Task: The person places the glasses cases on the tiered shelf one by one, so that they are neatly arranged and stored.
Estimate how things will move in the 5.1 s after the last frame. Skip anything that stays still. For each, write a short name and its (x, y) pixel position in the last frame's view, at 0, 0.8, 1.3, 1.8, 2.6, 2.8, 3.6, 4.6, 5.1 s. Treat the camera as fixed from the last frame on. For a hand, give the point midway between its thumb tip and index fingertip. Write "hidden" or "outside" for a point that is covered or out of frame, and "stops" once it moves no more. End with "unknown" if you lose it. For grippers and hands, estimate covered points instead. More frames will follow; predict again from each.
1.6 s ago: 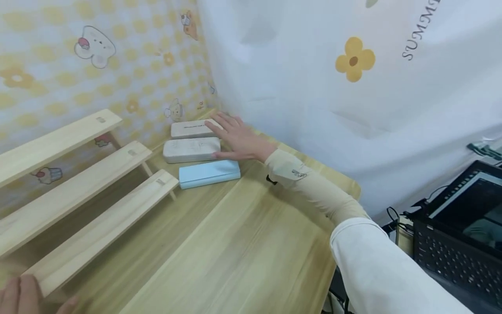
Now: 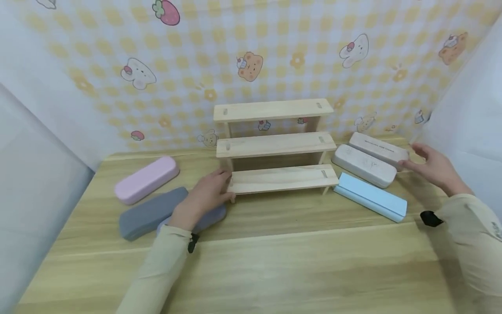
beige glasses case with printed text: (379, 150) (379, 150) (379, 150) (379, 150) (380, 153) (380, 153) (381, 151) (395, 135) (391, 123)

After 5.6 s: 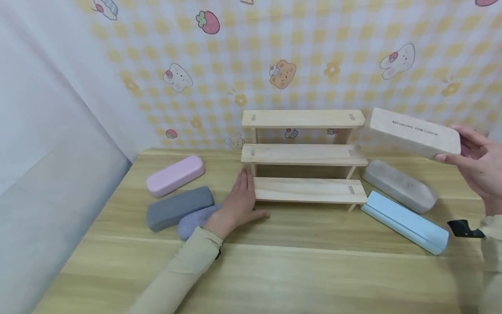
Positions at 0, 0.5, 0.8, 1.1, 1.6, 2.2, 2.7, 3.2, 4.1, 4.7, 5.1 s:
beige glasses case with printed text: (414, 133) (384, 119) (350, 117) (318, 112) (287, 108) (275, 112) stops
right hand: (443, 141) (412, 124) (376, 119) (343, 112) (309, 103) (296, 108) (294, 108) (295, 105) (346, 105) (439, 149) (437, 175)

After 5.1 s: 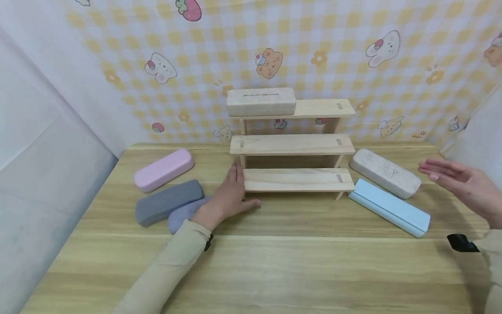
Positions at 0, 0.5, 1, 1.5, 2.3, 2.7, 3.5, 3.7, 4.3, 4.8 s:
off-white patterned glasses case: (385, 173) (385, 173) (386, 173) (386, 173) (387, 174) (387, 174) (389, 172) (391, 170) (421, 150) (412, 124)
right hand: (427, 167) (412, 178) (410, 180) (407, 181) (405, 180) (405, 181) (409, 175) (413, 174) (444, 155) (437, 126)

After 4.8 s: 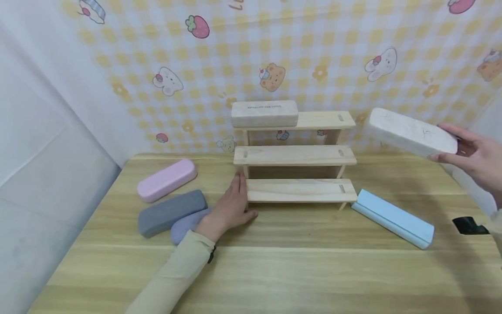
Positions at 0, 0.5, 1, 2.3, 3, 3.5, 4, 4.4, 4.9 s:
off-white patterned glasses case: (412, 134) (373, 118) (357, 111) (334, 114) (334, 115) stops
right hand: (436, 137) (398, 118) (378, 110) (353, 110) (356, 111) (356, 111) (355, 110) (354, 109) (368, 114)

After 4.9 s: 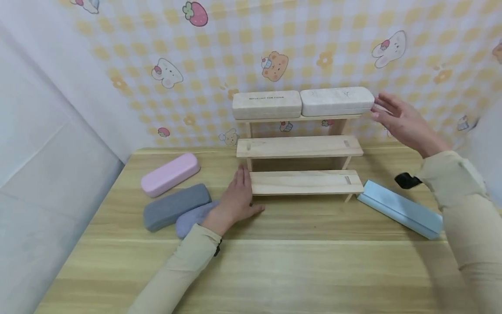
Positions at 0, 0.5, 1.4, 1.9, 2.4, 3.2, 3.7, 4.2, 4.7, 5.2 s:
light blue glasses case: (401, 209) (401, 209) (401, 209) (401, 210) (400, 209) (403, 208) (410, 203) (421, 184) (403, 170) (358, 156)
right hand: (374, 104) (446, 163) (446, 206) (423, 213) (418, 214) (421, 213) (428, 209) (439, 194) (419, 176) (375, 161)

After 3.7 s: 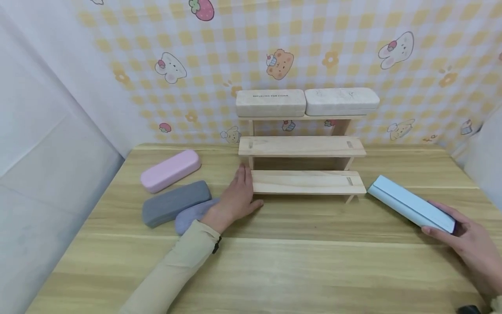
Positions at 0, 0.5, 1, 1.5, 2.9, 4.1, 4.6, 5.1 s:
light blue glasses case: (412, 206) (424, 187) (406, 172) (362, 157) (277, 143) (272, 143) stops
right hand: (429, 212) (441, 198) (422, 179) (378, 163) (292, 142) (284, 141) stops

